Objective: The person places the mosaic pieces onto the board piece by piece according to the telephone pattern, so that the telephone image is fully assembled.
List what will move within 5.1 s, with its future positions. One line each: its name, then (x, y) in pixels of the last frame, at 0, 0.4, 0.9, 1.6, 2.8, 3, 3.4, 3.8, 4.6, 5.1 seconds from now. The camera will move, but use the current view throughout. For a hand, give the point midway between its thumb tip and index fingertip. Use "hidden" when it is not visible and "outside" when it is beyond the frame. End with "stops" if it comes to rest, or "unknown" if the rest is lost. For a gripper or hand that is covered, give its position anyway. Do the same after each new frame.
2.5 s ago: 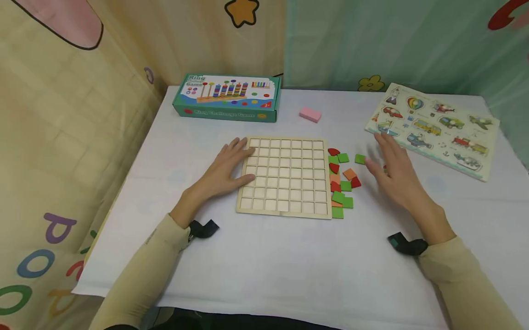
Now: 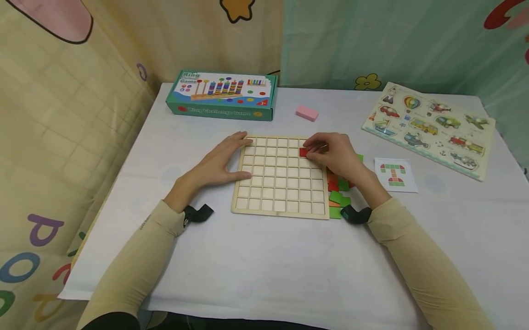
red quarter-circle tile: (331, 168) (331, 168) (331, 168) (332, 157) (260, 151) stops
right hand: (305, 150) (317, 146) (330, 162) (330, 157) (257, 146) (258, 147) (266, 137) (307, 139) (329, 160) (325, 151)

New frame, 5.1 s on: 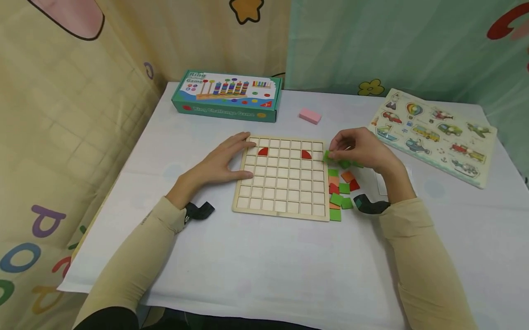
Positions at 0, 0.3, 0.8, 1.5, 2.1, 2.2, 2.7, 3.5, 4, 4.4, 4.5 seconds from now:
green square tile: (328, 156) (309, 163) stops
green square tile: hidden hidden hidden hidden (359, 162) (359, 162) (355, 159) (303, 153) (296, 154) stops
right hand: (328, 154) (310, 159) (309, 161) (311, 158) (357, 160) (358, 162) (354, 158) (305, 148) (298, 154) (312, 145) (317, 144)

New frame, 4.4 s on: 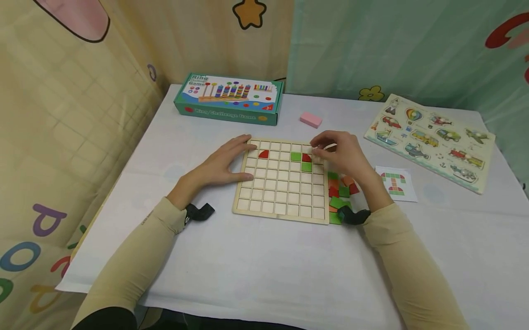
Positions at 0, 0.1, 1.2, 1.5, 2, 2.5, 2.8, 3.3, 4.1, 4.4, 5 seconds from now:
green square tile: (343, 167) (343, 167) (337, 166) (337, 160) (314, 156) (300, 150) (284, 152) (284, 155) stops
right hand: (312, 148) (317, 147) (337, 166) (334, 161) (312, 158) (299, 149) (281, 147) (282, 150) (282, 151) (285, 145) (328, 154)

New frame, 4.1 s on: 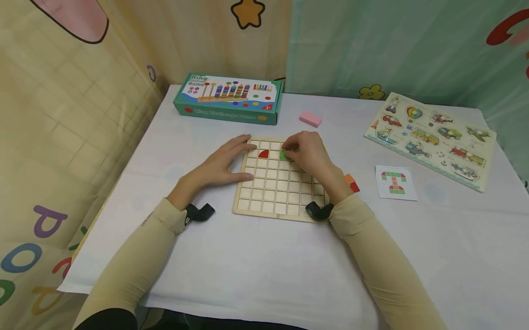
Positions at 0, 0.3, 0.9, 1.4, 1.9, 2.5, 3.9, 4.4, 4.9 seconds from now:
green square tile: (333, 175) (333, 175) (333, 175) (333, 175) (333, 177) (333, 170) (274, 154) stops
right hand: (282, 150) (285, 145) (328, 153) (333, 164) (333, 172) (331, 170) (274, 147) (284, 144) (288, 143)

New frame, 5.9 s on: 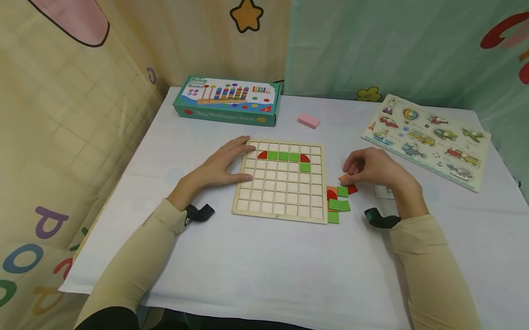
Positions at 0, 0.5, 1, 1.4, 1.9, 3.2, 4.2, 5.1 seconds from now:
orange square tile: (345, 179) (341, 178) (307, 159) (286, 160) (282, 165) stops
red quarter-circle tile: (331, 194) (331, 194) (331, 194) (331, 194) (331, 194) (331, 194) (332, 185) (330, 182)
right hand: (342, 178) (337, 176) (304, 158) (282, 157) (279, 162) (325, 160) (330, 181) (328, 184)

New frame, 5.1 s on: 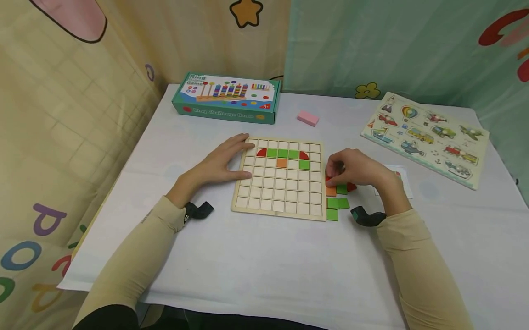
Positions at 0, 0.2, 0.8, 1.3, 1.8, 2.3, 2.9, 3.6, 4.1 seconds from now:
red quarter-circle tile: (329, 180) (330, 179) (305, 177) (291, 185) stops
red quarter-circle tile: (351, 187) (351, 187) (351, 187) (351, 187) (351, 187) (352, 186) (344, 171) (339, 171) (325, 161)
right hand: (327, 181) (327, 180) (303, 176) (289, 181) (316, 172) (351, 184) (342, 174) (338, 172) (324, 160)

